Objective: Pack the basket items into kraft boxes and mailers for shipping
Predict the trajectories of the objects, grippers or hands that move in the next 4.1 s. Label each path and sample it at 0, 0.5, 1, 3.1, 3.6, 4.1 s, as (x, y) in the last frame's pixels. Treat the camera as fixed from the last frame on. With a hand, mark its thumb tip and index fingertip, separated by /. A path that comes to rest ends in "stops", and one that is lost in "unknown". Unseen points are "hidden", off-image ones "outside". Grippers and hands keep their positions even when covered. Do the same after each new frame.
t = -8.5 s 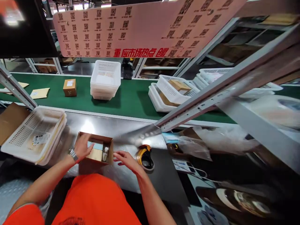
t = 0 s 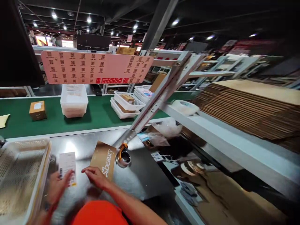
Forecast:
white shipping label: (67, 168) (102, 166) (106, 169) (101, 154) (100, 156) (100, 159)
left hand: (72, 170)/(69, 174) (110, 179)/(106, 180) (118, 179)/(114, 181) (113, 164)/(109, 158) (112, 167)/(106, 157) (92, 205)/(90, 195)
right hand: (84, 173)/(81, 175) (115, 177)/(109, 181) (126, 185)/(120, 185) unknown

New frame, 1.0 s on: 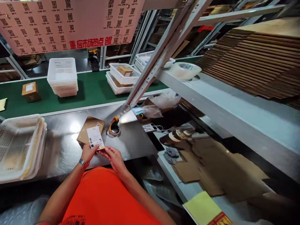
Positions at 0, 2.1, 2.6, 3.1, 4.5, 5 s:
small kraft shipping box: (90, 131) (90, 131) (90, 131) (91, 135) (98, 87) (98, 87)
white shipping label: (95, 138) (94, 127) (94, 129) (94, 131) (97, 83) (97, 83)
white perforated plastic basket: (18, 147) (18, 147) (18, 147) (18, 147) (18, 147) (20, 134)
left hand: (101, 144)/(99, 146) (101, 133)/(99, 130) (101, 136)/(97, 129) (83, 163)/(83, 157) (16, 184)/(19, 184) (15, 153)/(11, 152)

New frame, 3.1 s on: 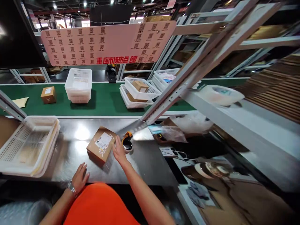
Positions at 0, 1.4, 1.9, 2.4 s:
small kraft shipping box: (101, 146) (114, 98) stops
white shipping label: (104, 142) (114, 94) stops
white perforated plastic basket: (28, 144) (28, 144) (39, 130) (81, 115)
left hand: (89, 173)/(89, 167) (25, 177)/(27, 178) (31, 148)/(28, 145) (65, 145)/(57, 134)

